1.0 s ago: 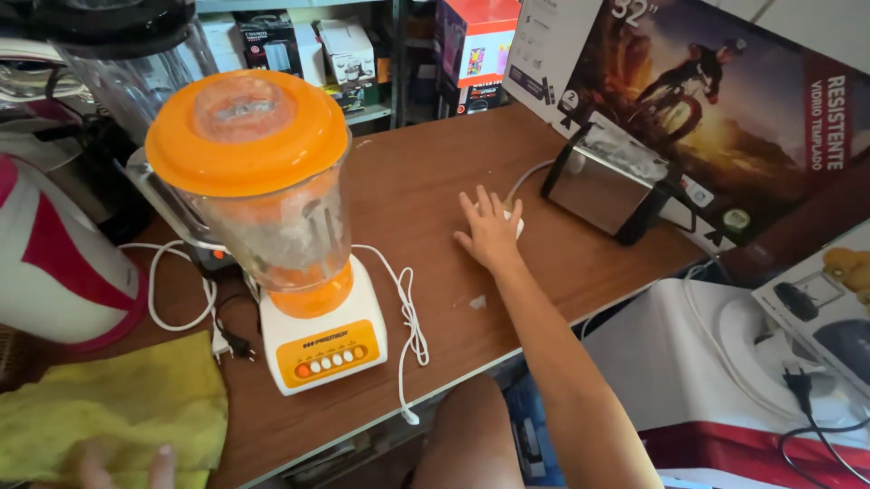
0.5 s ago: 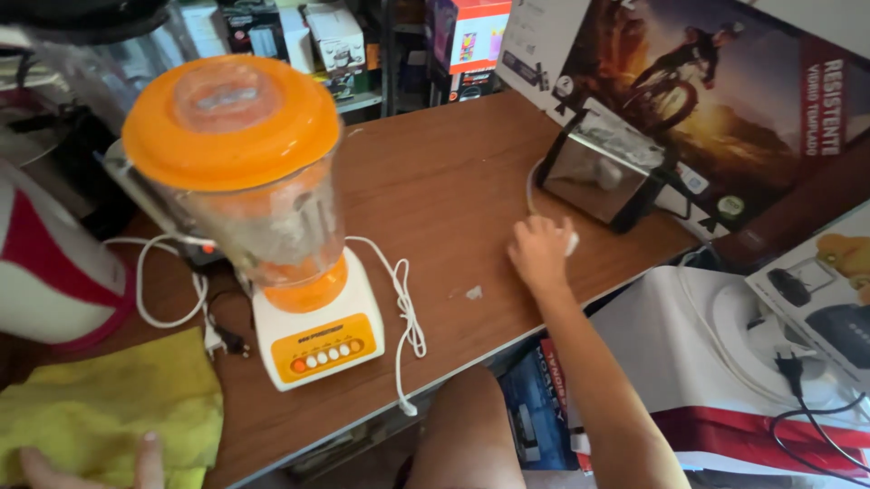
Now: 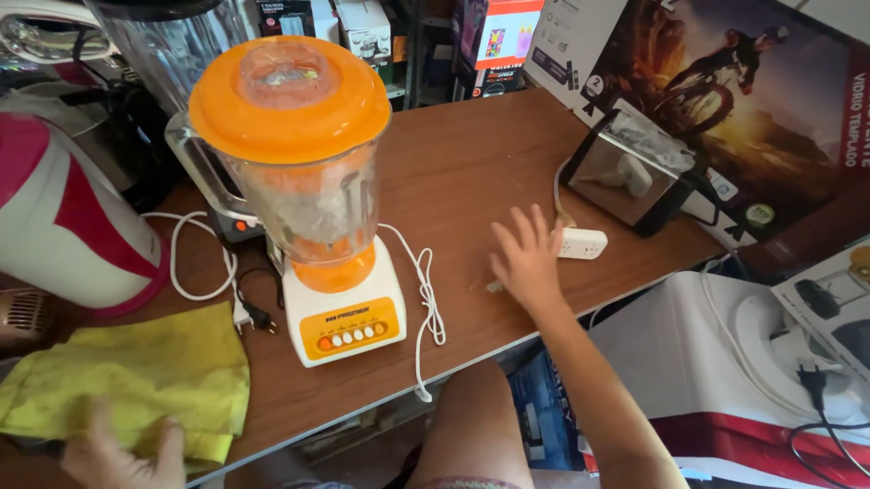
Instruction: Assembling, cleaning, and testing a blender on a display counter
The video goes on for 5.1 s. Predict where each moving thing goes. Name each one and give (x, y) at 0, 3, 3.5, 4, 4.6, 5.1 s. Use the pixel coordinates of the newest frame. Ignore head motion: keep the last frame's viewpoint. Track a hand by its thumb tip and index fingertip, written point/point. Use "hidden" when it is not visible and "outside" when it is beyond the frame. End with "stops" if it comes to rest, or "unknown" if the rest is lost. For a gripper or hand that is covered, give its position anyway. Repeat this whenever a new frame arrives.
yellow cleaning cloth: (133, 384) (362, 174) (496, 236) (506, 322) (586, 363) (502, 298)
right hand: (494, 255)/(496, 227) (354, 187)/(345, 162) (473, 249)/(472, 221) (493, 348)/(477, 314) (582, 380)/(565, 357) (489, 303)/(477, 278)

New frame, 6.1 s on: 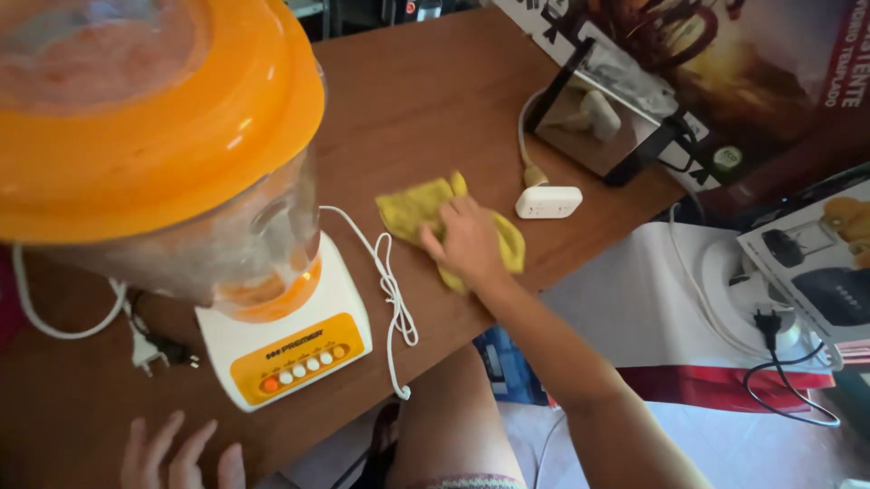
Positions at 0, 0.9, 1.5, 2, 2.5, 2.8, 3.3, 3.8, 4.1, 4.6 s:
yellow cleaning cloth: (449, 228) (428, 238) (469, 247) (432, 258) (474, 203) (439, 268) (566, 313) (569, 276) (469, 336) (236, 482)
left hand: (228, 443)/(204, 428) (215, 443)/(191, 426) (218, 443)/(198, 423) (221, 441)/(200, 424) (227, 443)/(209, 424) (225, 438)/(207, 422) (228, 445)/(207, 423) (226, 447)/(206, 428) (235, 444)/(214, 423) outside
right hand: (425, 226)/(444, 229) (407, 241)/(427, 240) (448, 248)/(469, 247) (411, 267)/(429, 264) (443, 209)/(457, 188) (412, 273)/(412, 258) (536, 308)/(548, 307) (574, 271)/(580, 258) (472, 339)/(471, 336) outside

